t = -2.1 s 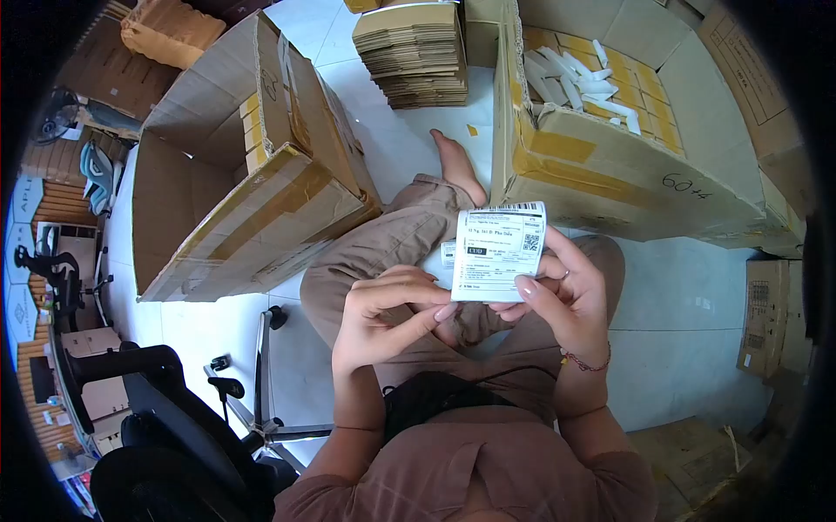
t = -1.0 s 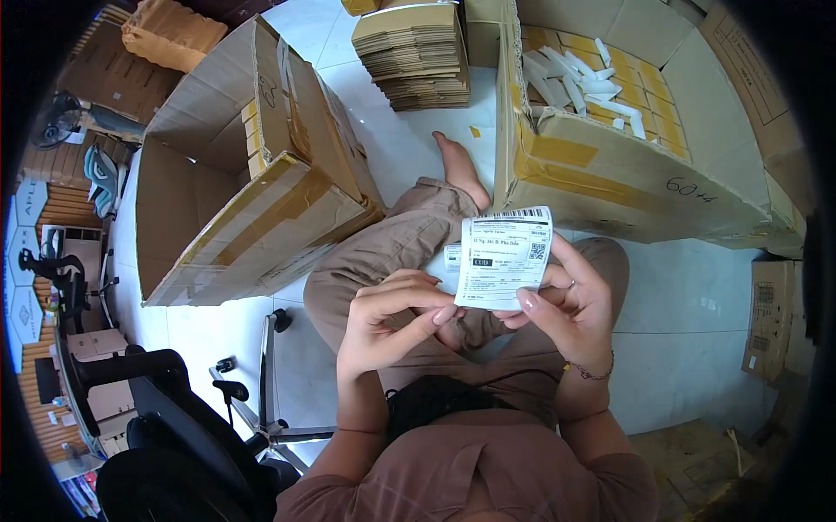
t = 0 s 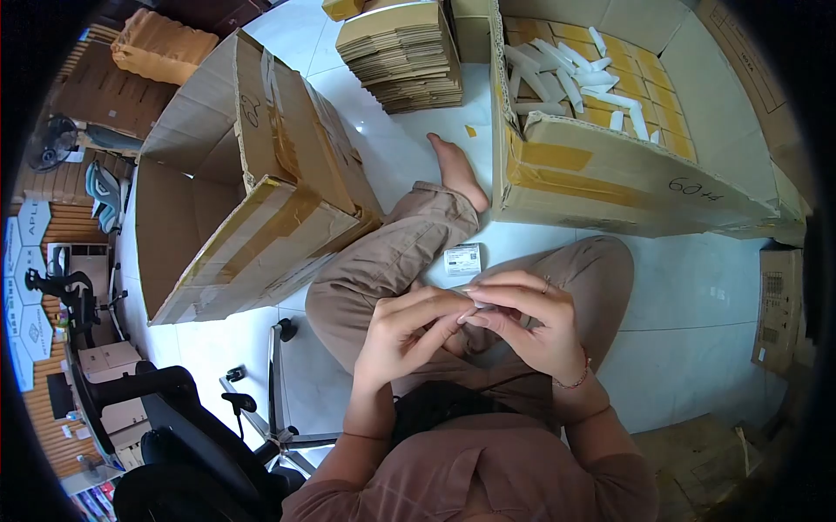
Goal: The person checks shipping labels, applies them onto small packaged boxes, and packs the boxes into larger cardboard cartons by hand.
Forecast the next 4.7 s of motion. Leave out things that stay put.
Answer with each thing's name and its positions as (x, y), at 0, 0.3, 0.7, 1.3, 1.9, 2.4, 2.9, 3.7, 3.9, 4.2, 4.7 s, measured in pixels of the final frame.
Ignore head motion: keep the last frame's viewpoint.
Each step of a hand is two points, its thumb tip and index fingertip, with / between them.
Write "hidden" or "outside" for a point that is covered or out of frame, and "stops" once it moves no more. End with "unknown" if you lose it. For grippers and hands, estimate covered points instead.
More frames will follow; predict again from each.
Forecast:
white shipping label: (475, 299) (476, 289) (475, 288) (477, 288) (480, 282) (476, 275) (495, 249) (516, 285) (499, 313) (534, 277) (541, 254)
small yellow-taped cardboard box: hidden hidden hidden hidden hidden hidden (568, 107) (594, 94) (599, 92) (599, 96) (634, 120)
white label backing paper: hidden hidden hidden hidden hidden hidden (423, 225) (646, 75) stops
left hand: (459, 316)/(463, 306) (466, 308)/(471, 301) (471, 310)/(477, 297) (474, 313)/(480, 301) (478, 315)/(482, 305) (476, 303)/(480, 292) (403, 236)/(400, 226) (566, 143)/(548, 134) (551, 155)/(554, 130) (544, 135)/(559, 94) (574, 146)/(558, 102)
right hand: (480, 317)/(475, 289) (496, 299)/(483, 282) (505, 302)/(488, 283) (505, 303)/(493, 284) (506, 301)/(492, 285) (507, 292)/(499, 276) (560, 270)/(554, 267) (554, 283)/(547, 274) (537, 308)/(528, 292) (560, 277)/(551, 262) (569, 267)/(564, 263)

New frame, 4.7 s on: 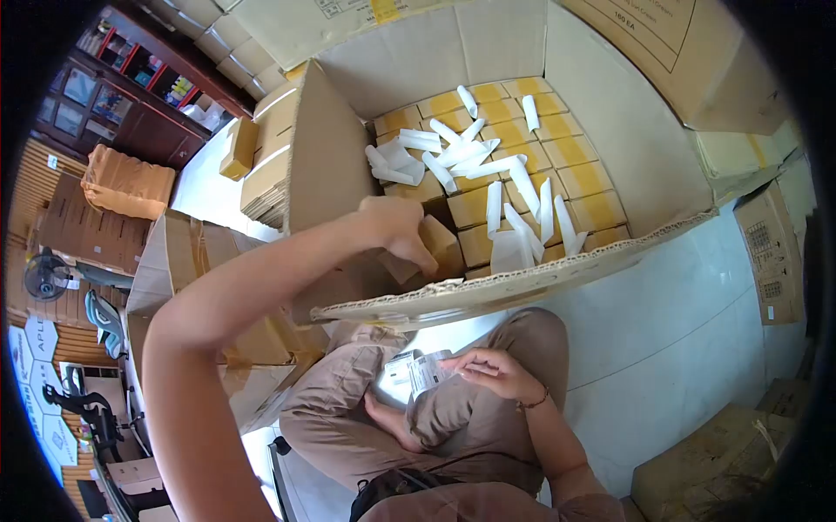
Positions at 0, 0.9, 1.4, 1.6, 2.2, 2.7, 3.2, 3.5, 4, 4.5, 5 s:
white shipping label: (431, 372) (319, 475) (300, 444) (309, 429) (291, 421) (268, 429) hidden hidden hidden hidden hidden
small yellow-taped cardboard box: (428, 251) (264, 455) (233, 474) (247, 465) (240, 450) (220, 446) (123, 395) (177, 411) (174, 397) (181, 379) (209, 394)
left hand: (426, 267)/(409, 220) (264, 433)/(278, 400) (265, 449)/(262, 423) (280, 440)/(271, 420) (262, 442)/(258, 416) (243, 454)/(234, 426) (141, 423)/(110, 416) (197, 428)/(183, 400) (189, 417)/(183, 390) (193, 397)/(190, 367) (218, 416)/(209, 375)
right hand: (465, 375)/(457, 373) (348, 504)/(351, 500) (343, 475)/(322, 458) (336, 466)/(316, 414) (303, 453)/(301, 388) (309, 415)/(311, 356) (390, 401)/(391, 388) (401, 383)/(403, 376) (411, 367)/(418, 372) stops

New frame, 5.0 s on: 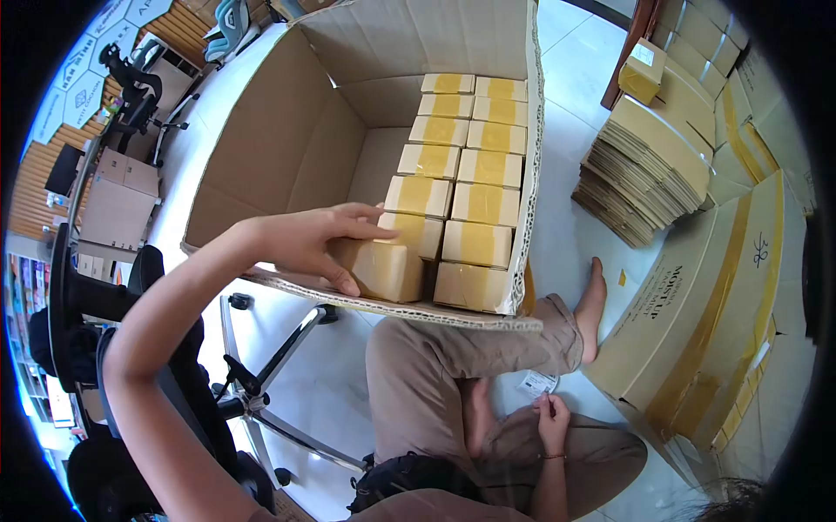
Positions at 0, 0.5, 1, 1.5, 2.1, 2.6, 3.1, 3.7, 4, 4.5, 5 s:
white shipping label: (538, 384) (538, 384) (537, 384) (538, 380) (551, 389) (569, 457) (580, 470) (627, 480) (619, 484) (591, 493) (590, 494)
small yellow-taped cardboard box: (381, 269) (406, 279) (406, 275) hidden hidden hidden hidden hidden hidden hidden hidden
left hand: (348, 296)/(392, 230) (403, 292)/(379, 248) (390, 232)/(353, 235) (519, 457)/(523, 437) (519, 463)/(531, 433) (538, 470)/(547, 451) (547, 488)/(553, 475) (541, 406)/(541, 390) (546, 428)/(555, 407) (536, 513)/(548, 503) (532, 519)/(545, 512)
right hand: (544, 395)/(540, 403) (543, 395)/(538, 400) (553, 391)/(559, 394) (544, 385)/(553, 383) (562, 395)/(566, 397) (591, 469)/(587, 467) (587, 492)/(615, 466) (631, 503)/(630, 489) (612, 515)/(633, 488) outside/(618, 493) outside/(619, 490)

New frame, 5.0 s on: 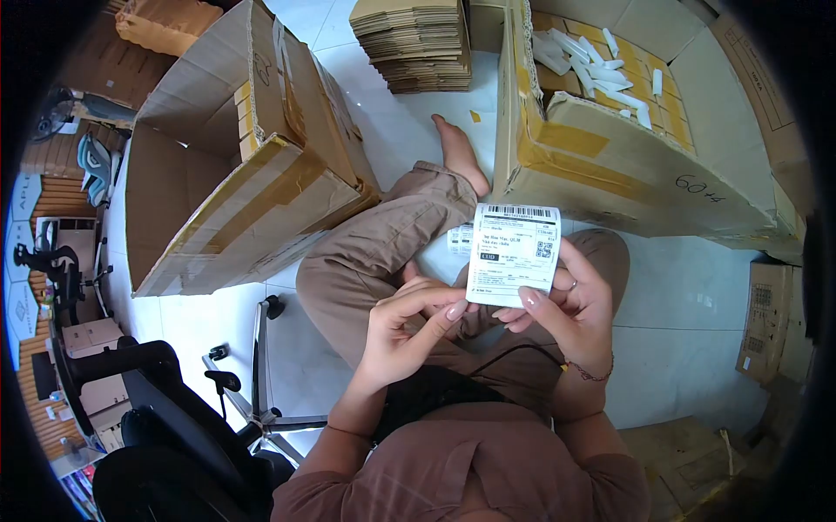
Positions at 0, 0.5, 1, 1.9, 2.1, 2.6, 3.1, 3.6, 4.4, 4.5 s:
white shipping label: (515, 256) (489, 245) (496, 250) (517, 218) (579, 244) (546, 258) (553, 241) (551, 234) stops
small yellow-taped cardboard box: hidden hidden hidden (549, 89) (549, 89) (549, 89) (549, 89) (549, 89) (554, 95) (548, 111)
white label backing paper: hidden hidden hidden hidden (490, 134) (641, 91) stops
left hand: (459, 312)/(465, 295) (456, 310)/(462, 296) (464, 310)/(467, 293) (480, 258)/(489, 240) (450, 83)/(466, 64) (587, 60)/(581, 40) (570, 114)/(609, 71) (575, 104)/(562, 63) (555, 118)/(559, 79) (543, 132)/(543, 92)
right hand: (528, 290)/(536, 227) (520, 272)/(555, 207) (518, 274)/(539, 213) (564, 264)/(554, 253) (617, 251)/(603, 249) (589, 247)/(580, 251) (586, 236)/(577, 227) (581, 231)/(573, 233) stops

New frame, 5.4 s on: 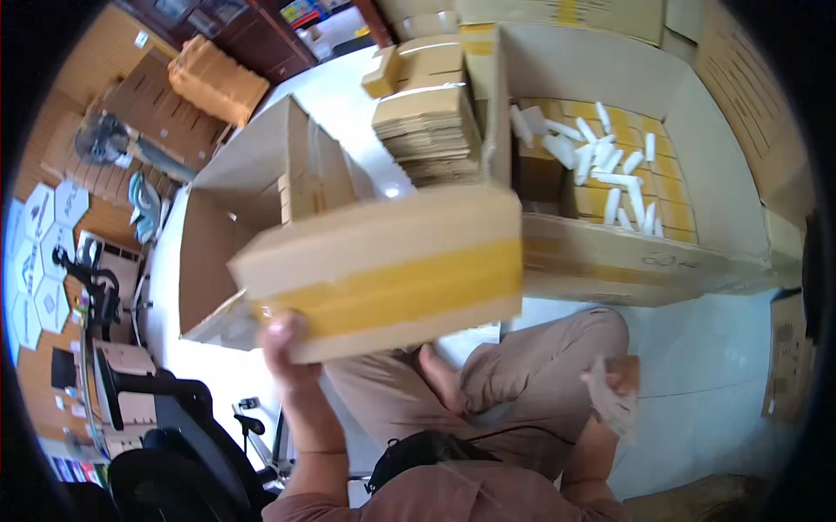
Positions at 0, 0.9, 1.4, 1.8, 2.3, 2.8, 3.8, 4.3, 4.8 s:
white shipping label: (610, 398) (418, 334) (373, 328) (368, 342) (333, 348) (180, 312) hidden hidden hidden
small yellow-taped cardboard box: (385, 274) (394, 334) (364, 327) (362, 339) (317, 334) (164, 312) (274, 209) (271, 291) (275, 320)
left hand: (267, 333)/(285, 289) (368, 347)/(361, 315) (313, 341)/(330, 313) (304, 339)/(332, 321) (273, 367)/(282, 327) (159, 389)/(133, 391) (271, 222)/(269, 197) (263, 309)/(272, 284) (286, 331)/(302, 308)
right hand: (627, 375)/(603, 380) (429, 388)/(448, 324) (416, 353)/(445, 279) (397, 366)/(461, 280) (374, 380)/(405, 268) (311, 299)/(307, 290) (305, 283)/(298, 287) (302, 284)/(296, 284) (290, 320)/(280, 267)

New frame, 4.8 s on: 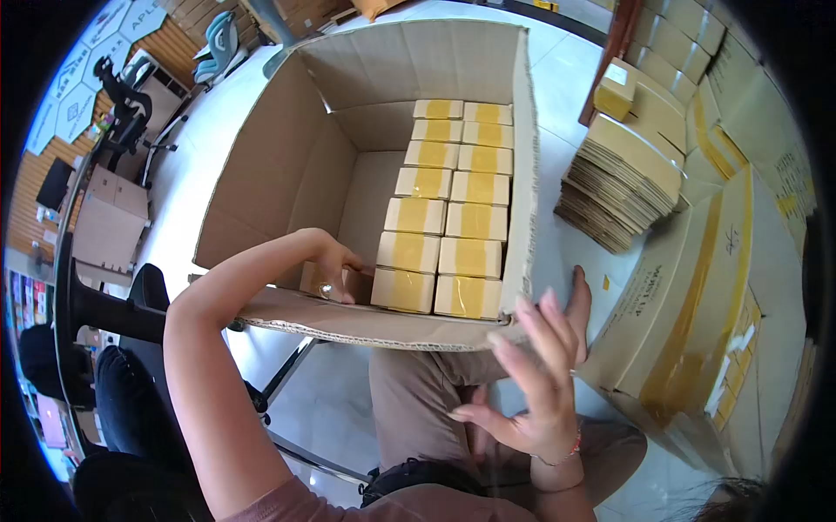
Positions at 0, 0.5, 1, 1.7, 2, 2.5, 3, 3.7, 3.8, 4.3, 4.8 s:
white shipping label: hidden (547, 401) (540, 389) (556, 396) (576, 430) (602, 485) (600, 485) (597, 487) (595, 487) (585, 482) (633, 465)
left hand: (346, 305)/(368, 272) (360, 301)/(359, 264) (345, 294)/(348, 253) (322, 191)/(314, 142) (435, 448)/(458, 365) (559, 511)/(565, 501) (543, 510)/(551, 502) (540, 512)/(549, 503) (540, 511)/(549, 503) (566, 498)/(576, 491) (606, 501)/(622, 499)
right hand: (456, 410)/(495, 335) (556, 434)/(573, 413) (547, 395)/(559, 387) (562, 400)/(578, 389) (595, 435)/(606, 415) (599, 509)/(629, 485) (590, 515)/(624, 489) (590, 514)/(622, 487) (588, 513)/(621, 485) (591, 502)/(618, 493) (619, 507)/(633, 504)

